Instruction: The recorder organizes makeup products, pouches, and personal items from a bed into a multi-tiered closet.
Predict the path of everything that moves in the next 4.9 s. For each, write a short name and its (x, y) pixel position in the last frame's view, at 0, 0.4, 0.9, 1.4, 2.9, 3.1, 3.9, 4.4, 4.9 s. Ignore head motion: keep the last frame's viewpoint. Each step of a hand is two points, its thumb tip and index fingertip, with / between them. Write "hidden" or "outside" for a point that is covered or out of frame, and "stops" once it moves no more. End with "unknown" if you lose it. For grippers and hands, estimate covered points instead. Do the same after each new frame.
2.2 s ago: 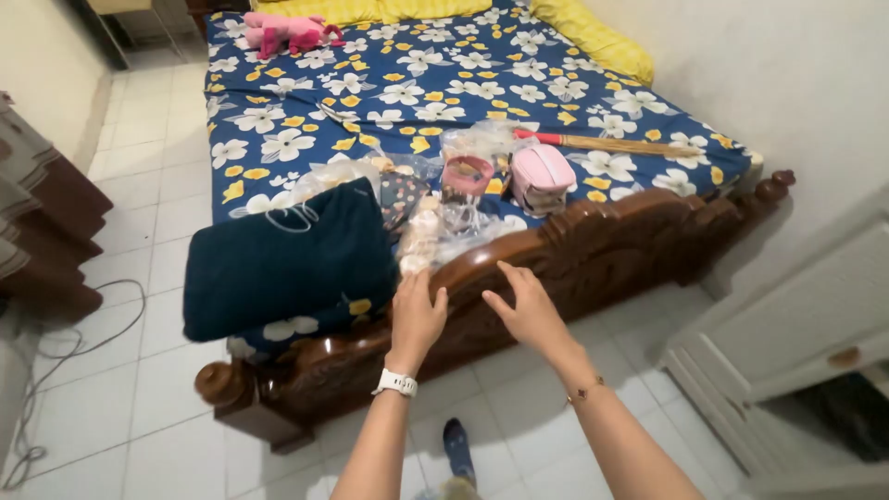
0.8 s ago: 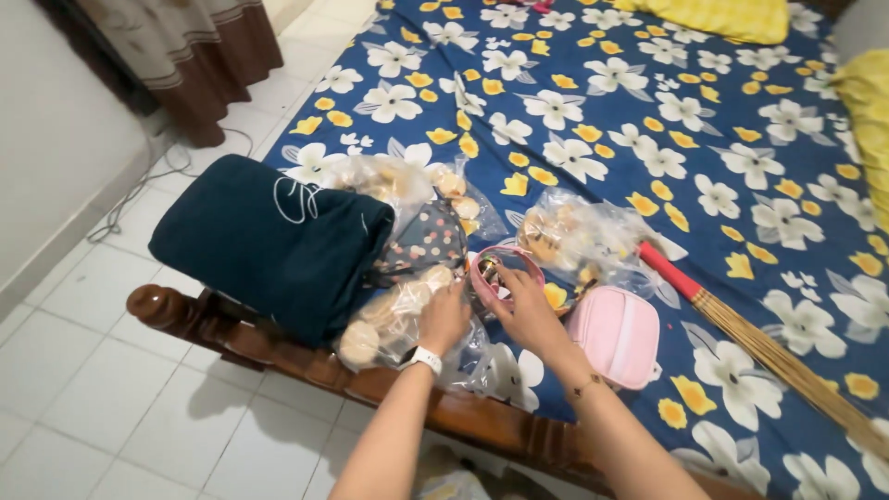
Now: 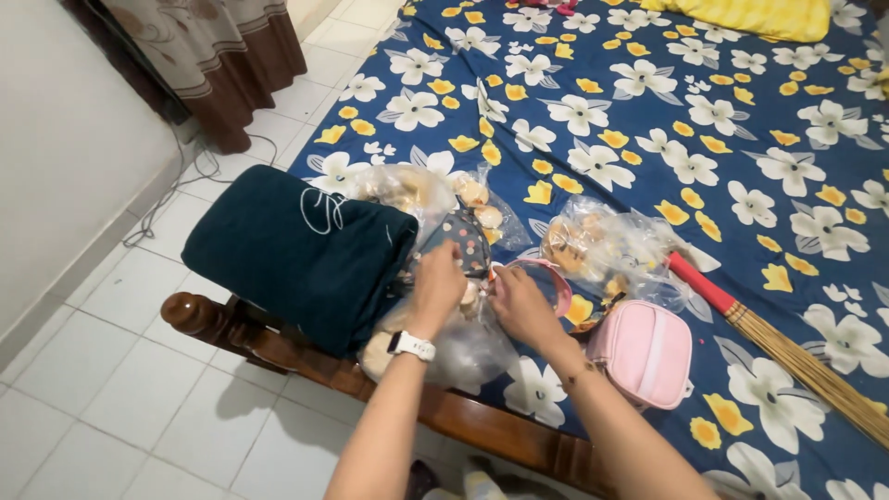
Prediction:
large clear plastic bag of round pastries: (447, 344) (419, 299) (418, 312) (449, 305) (460, 269) (461, 270) (454, 278) (437, 291) (413, 306)
small clear packet of round cookies: (482, 206) (482, 206) (482, 206) (482, 206) (476, 174) (478, 175) (494, 151) (446, 237) (423, 267)
left hand: (452, 261)/(457, 251) (367, 204)/(361, 192) (367, 219)/(370, 209) (448, 239)/(455, 233) (432, 185)/(436, 180) (432, 184)/(436, 180) (423, 190)/(415, 164) (406, 195)/(384, 159) (391, 213)/(371, 176)
right hand: (490, 295)/(494, 268) (468, 288)/(490, 273) (493, 274)/(489, 266) (478, 248)/(481, 246) (483, 197)/(476, 184) (480, 194)/(482, 189) (509, 148)/(508, 145) (467, 246)/(454, 242) (426, 261)/(422, 258)

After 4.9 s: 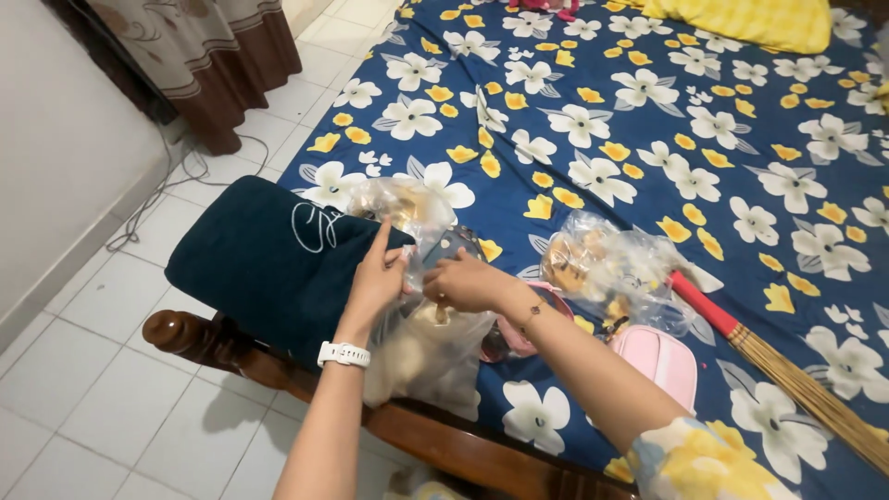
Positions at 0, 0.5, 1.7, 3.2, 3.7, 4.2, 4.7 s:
large clear plastic bag of round pastries: (428, 350) (423, 352) (434, 330) (451, 306) (448, 313) (462, 313) (443, 315)
clear plastic bag of yellow snacks: (403, 208) (403, 208) (403, 208) (478, 208) (485, 221) (498, 187) (534, 230)
left hand: (406, 257)/(386, 217) (409, 264)/(397, 231) (401, 260)/(387, 235) (423, 245)/(421, 238) (423, 248)/(422, 240) (437, 226)/(427, 222) (512, 213)/(491, 199)
right hand: (442, 305)/(437, 302) (480, 282)/(479, 280) (465, 277)/(459, 285) (539, 201)/(544, 197) (525, 241)/(529, 240) (544, 199)/(555, 205) (547, 284)/(549, 280)

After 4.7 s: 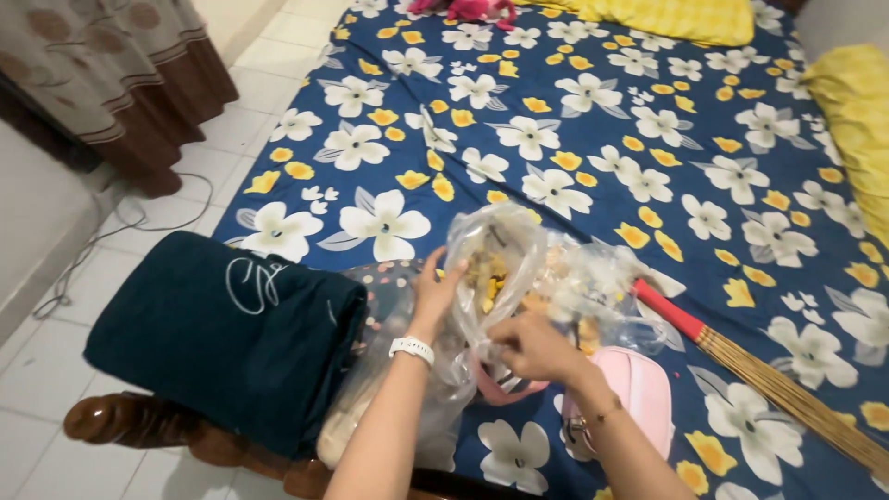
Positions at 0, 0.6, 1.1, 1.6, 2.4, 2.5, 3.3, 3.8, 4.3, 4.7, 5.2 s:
large clear plastic bag of round pastries: (396, 403) (410, 392) (409, 387) (382, 401) (338, 437) (331, 443) (361, 405) (386, 371) stops
clear plastic bag of yellow snacks: (493, 271) (471, 276) (467, 293) (471, 285) (362, 407) (360, 410) hidden hidden hidden hidden hidden
clear plastic bag of golden buns: (590, 285) (590, 285) (590, 285) (590, 285) (590, 285) (590, 285) (590, 285) (554, 264) (550, 255) (556, 245) (464, 239)
left hand: (465, 265)/(443, 249) (458, 304)/(446, 301) (417, 297)/(415, 287) (357, 321)/(374, 303) (337, 349)/(357, 326) (336, 350)/(356, 327) (373, 314)/(384, 300) (387, 296)/(393, 285) (388, 291)/(391, 280) (387, 289)/(391, 280) (417, 288)/(358, 235)
right hand: (506, 352)/(507, 347) (450, 272)/(494, 261) (486, 277)/(521, 261) (485, 264)/(480, 239) (352, 359)/(352, 373) (354, 386)/(356, 371) (504, 328)/(517, 293) (537, 305)/(554, 280) (555, 291)/(567, 273) (547, 271)/(544, 255) (503, 219)/(501, 219)

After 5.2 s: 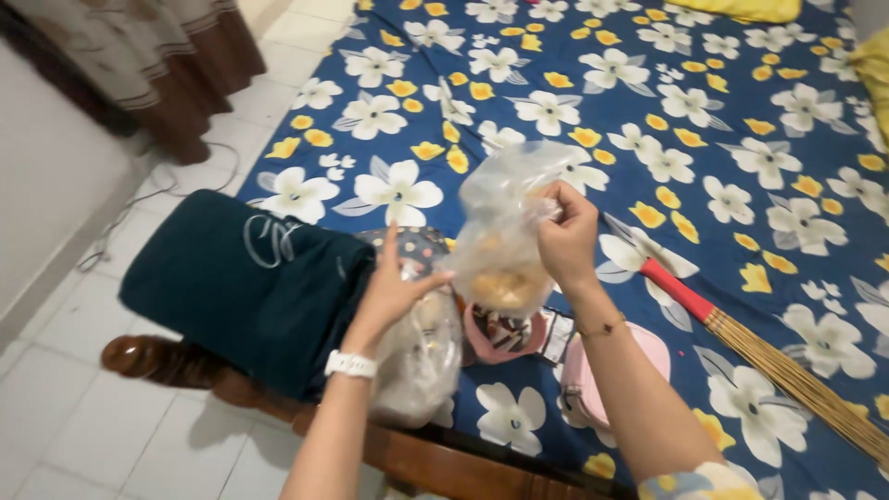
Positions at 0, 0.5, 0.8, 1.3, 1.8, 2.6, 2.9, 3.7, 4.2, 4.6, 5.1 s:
large clear plastic bag of round pastries: (417, 354) (402, 390) (396, 392) (376, 394) (339, 407) (306, 388) (310, 402) (319, 392) (329, 398) (282, 421) outside
clear plastic bag of golden buns: (508, 236) (405, 376) (404, 382) (381, 344) (283, 412) outside (262, 421) hidden hidden hidden hidden
left hand: (447, 278)/(390, 220) (410, 270)/(416, 265) (415, 283)/(417, 273) (346, 288)/(329, 255) (310, 313)/(296, 266) (252, 326)/(222, 276) (278, 347)/(255, 290) (257, 360)/(234, 305) (248, 332)/(252, 342) (158, 336)/(171, 354) outside
right hand: (542, 213)/(540, 213) (453, 287)/(443, 243) (419, 302)/(422, 225) (462, 244)/(453, 222) (433, 304)/(412, 288) (299, 371)/(301, 322) (319, 383)/(311, 373) (400, 360)/(396, 348) (419, 338)/(433, 314) (375, 293)/(381, 295) outside

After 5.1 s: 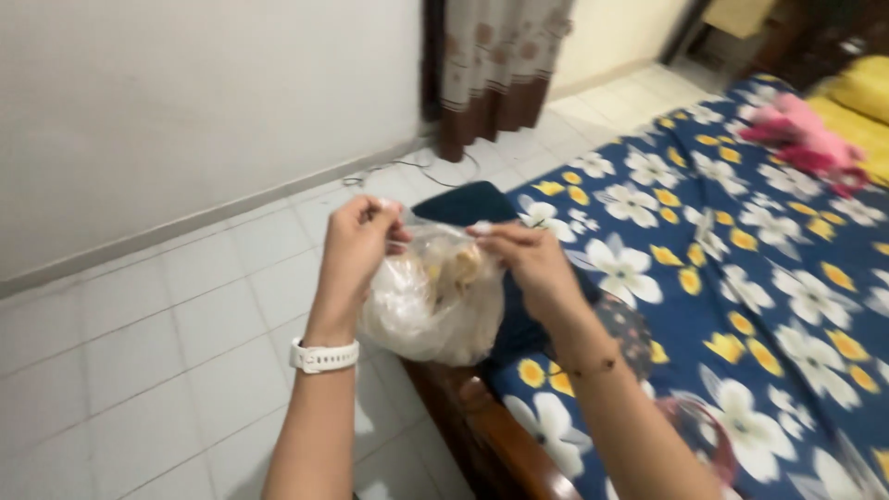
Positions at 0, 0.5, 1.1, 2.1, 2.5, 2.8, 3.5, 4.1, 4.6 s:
large clear plastic bag of round pastries: (433, 299) (289, 306) (298, 185) (442, 78) (509, 78) (552, 71) (636, 56) (687, 45) (704, 35)
left hand: (392, 204)/(399, 213) (268, 215)/(286, 230) (280, 114)/(293, 122) (459, 29)/(463, 38) (525, 33)/(531, 43) (564, 32)/(569, 38) (648, 20)/(650, 24) (689, 8)/(691, 12) (721, 4)/(720, 7)
right hand: (483, 240)/(472, 236) (277, 224)/(273, 232) (284, 119)/(284, 125) (462, 33)/(458, 37) (539, 39)/(533, 43) (586, 36)/(581, 38) (675, 32)/(669, 35) (728, 26)/(725, 27) (743, 21)/(740, 23)

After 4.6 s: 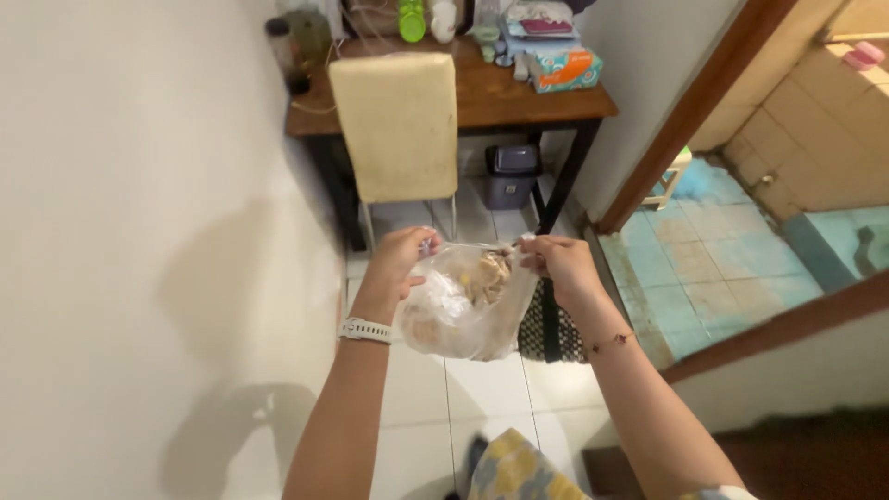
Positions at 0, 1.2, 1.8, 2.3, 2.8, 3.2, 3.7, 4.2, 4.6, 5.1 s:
large clear plastic bag of round pastries: (464, 303) (572, 81) (577, 107) (588, 45) (588, 45) hidden hidden hidden hidden hidden
left hand: (430, 231)/(435, 237) (638, 1)/(630, 15) (641, 50)/(651, 26) (672, 66)/(686, 56) (659, 126)/(678, 122) (675, 216)/(698, 214) (675, 353)/(703, 360) outside outside outside
right hand: (532, 241)/(522, 244) (660, 56)/(649, 60) (658, 95)/(661, 114) (670, 98)/(677, 111) (663, 146)/(668, 160) (685, 237)/(707, 259) (665, 391)/(701, 446) outside outside outside

